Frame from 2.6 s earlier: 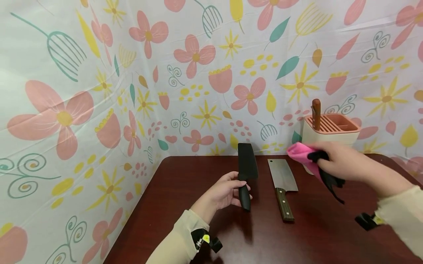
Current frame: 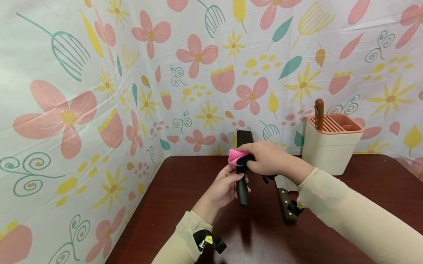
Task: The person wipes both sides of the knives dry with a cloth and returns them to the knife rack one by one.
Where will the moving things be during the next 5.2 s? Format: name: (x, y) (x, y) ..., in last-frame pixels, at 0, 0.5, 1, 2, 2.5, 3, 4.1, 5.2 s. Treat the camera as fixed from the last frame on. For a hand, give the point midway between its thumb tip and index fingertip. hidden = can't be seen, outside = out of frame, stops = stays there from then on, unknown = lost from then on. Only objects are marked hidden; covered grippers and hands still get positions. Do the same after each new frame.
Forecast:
pink and black cloth: (241, 159) (243, 161) (253, 159) (240, 129) (239, 138) (240, 147) (238, 161) (254, 142)
right hand: (248, 157) (248, 160) (254, 153) (248, 128) (246, 137) (246, 144) (244, 160) (250, 137)

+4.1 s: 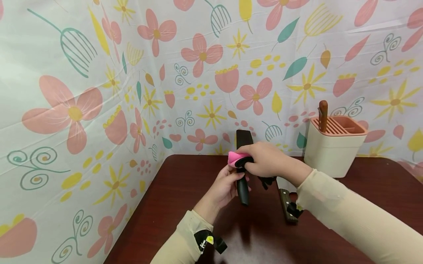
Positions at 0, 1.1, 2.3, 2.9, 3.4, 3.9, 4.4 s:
pink and black cloth: (241, 161) (257, 143) (243, 133) (242, 139) (241, 147) (241, 158) (243, 162)
right hand: (247, 160) (253, 137) (251, 132) (250, 137) (249, 145) (249, 155) (251, 160)

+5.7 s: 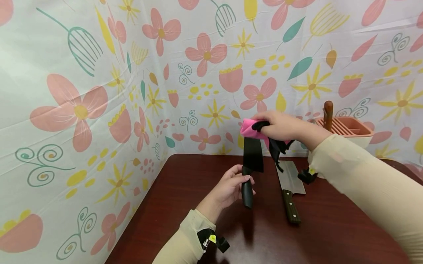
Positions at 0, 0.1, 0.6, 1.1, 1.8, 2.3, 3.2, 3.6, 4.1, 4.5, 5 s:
pink and black cloth: (261, 133) (258, 127) (246, 131) (247, 137) (247, 144) (247, 150) (247, 163) (249, 164) (252, 163) (255, 164) (250, 173)
left hand: (256, 173) (257, 174) (258, 174) (258, 175) (258, 175) (258, 175) (257, 174) (256, 172) (253, 166) (251, 164) (255, 169)
right hand: (261, 128) (260, 123) (254, 130) (256, 134) (255, 142) (256, 148) (255, 160) (256, 162) (256, 160) (260, 161) (257, 170)

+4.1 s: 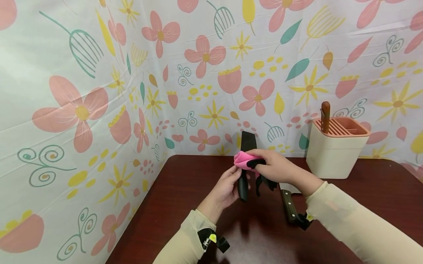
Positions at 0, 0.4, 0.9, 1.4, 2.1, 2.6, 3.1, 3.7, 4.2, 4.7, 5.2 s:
pink and black cloth: (251, 163) (254, 164) (249, 173) (249, 178) (249, 188) (252, 195) (252, 201) (266, 176) (254, 179) (250, 185) (248, 192)
right hand: (255, 160) (259, 161) (255, 170) (257, 174) (259, 186) (258, 194) (258, 199) (271, 172) (259, 179) (261, 186) (258, 193)

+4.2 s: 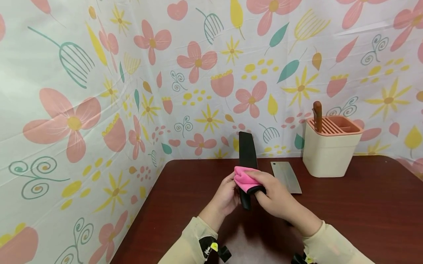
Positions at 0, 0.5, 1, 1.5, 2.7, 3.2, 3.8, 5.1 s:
black kitchen knife: (247, 166) (246, 168) (242, 168) (239, 166) (239, 171) (236, 170) (232, 168) (238, 168)
pink and black cloth: (249, 181) (245, 187) (243, 193) (241, 199) (244, 204) (267, 187) (275, 133) (234, 136)
left hand: (253, 172) (251, 171) (247, 168) (242, 169) (242, 175) (246, 173) (246, 175) (249, 176)
right hand: (254, 180) (256, 187) (253, 194) (249, 199) (251, 201) (271, 179) (277, 124) (242, 133)

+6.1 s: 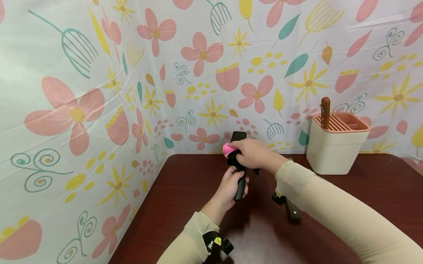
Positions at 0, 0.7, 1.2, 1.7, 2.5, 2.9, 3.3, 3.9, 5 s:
pink and black cloth: (231, 152) (232, 161) (243, 163) (250, 136) (235, 133) (235, 133) (232, 139) (229, 150) (232, 164)
right hand: (239, 150) (239, 161) (242, 159) (246, 127) (243, 131) (243, 132) (240, 138) (236, 149) (240, 163)

